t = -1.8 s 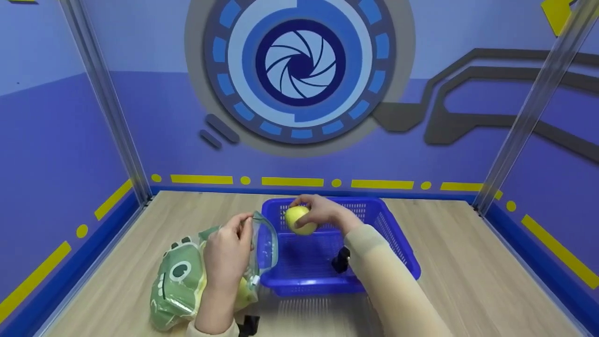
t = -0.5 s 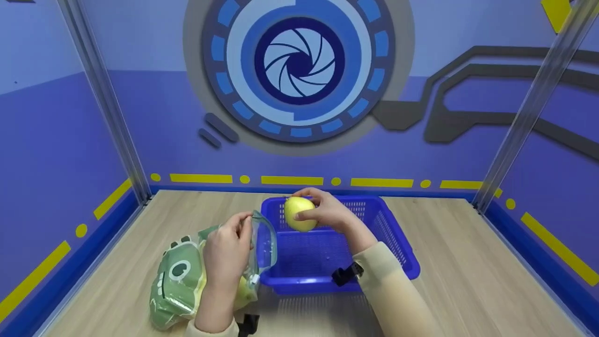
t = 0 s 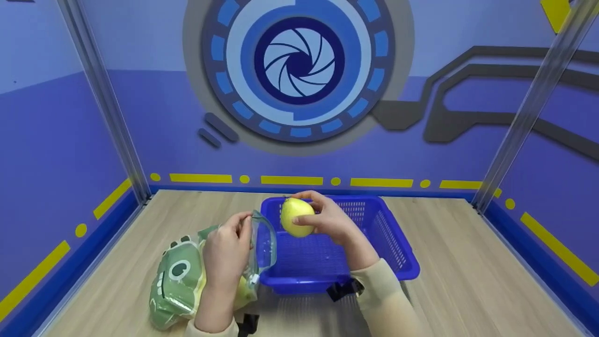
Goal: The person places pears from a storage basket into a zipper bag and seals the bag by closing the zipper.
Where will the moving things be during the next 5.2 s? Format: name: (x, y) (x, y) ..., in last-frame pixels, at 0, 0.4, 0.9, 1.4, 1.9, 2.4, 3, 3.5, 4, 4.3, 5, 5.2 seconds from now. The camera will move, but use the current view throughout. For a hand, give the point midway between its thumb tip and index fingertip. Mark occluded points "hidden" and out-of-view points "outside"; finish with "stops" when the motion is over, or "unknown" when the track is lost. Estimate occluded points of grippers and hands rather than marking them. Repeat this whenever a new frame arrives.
yellow pear: (297, 217) (290, 223) (267, 238) (250, 250) (247, 247) (247, 247) (247, 247) (242, 245) (221, 223) (212, 214) (203, 218) (203, 219)
clear zipper bag with green cartoon print: (198, 275) (197, 275) (195, 274) (193, 274) (192, 274) (194, 274) (194, 274) (222, 269) (208, 238) (200, 236) (207, 234) (206, 236)
left hand: (254, 220) (252, 219) (247, 219) (242, 217) (240, 216) (240, 216) (241, 216) (228, 214) (191, 179) (167, 159) (181, 202) (182, 206)
right hand: (294, 212) (290, 217) (265, 233) (251, 244) (268, 232) (278, 238) (276, 251) (271, 240) (254, 204) (238, 183) (236, 179) (236, 175)

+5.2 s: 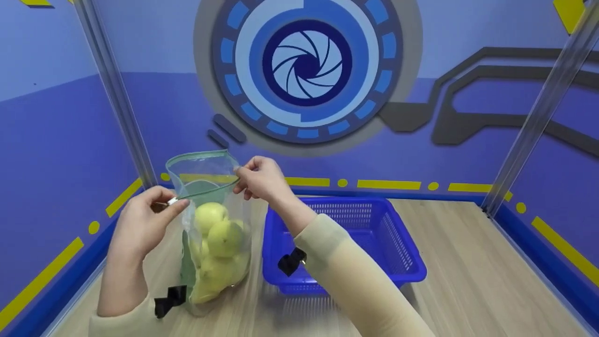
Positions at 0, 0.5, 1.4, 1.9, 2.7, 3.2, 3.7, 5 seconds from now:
yellow pear: (211, 217) (214, 214) (229, 219) (233, 221) (233, 225) (241, 216) (242, 217) (230, 229)
clear zipper bag with green cartoon print: (213, 234) (213, 238) (200, 234) (204, 237) stops
left hand: (191, 205) (178, 205) (138, 191) (140, 192) (141, 194) (147, 197) (150, 197) (142, 197)
right hand: (244, 175) (243, 173) (264, 172) (271, 175) (195, 182) (159, 196) (161, 198) (197, 192)

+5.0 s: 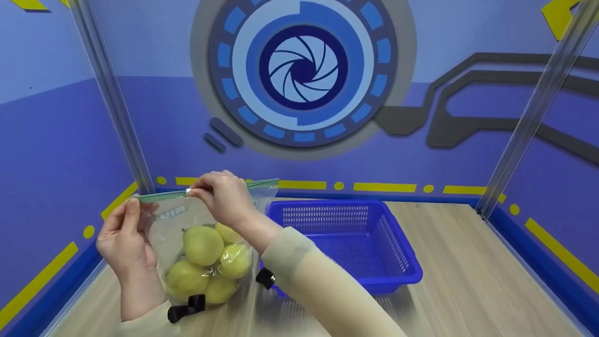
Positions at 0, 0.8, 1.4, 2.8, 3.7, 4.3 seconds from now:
right hand: (194, 195) (215, 192) (231, 189) (265, 184) (263, 204) (217, 271)

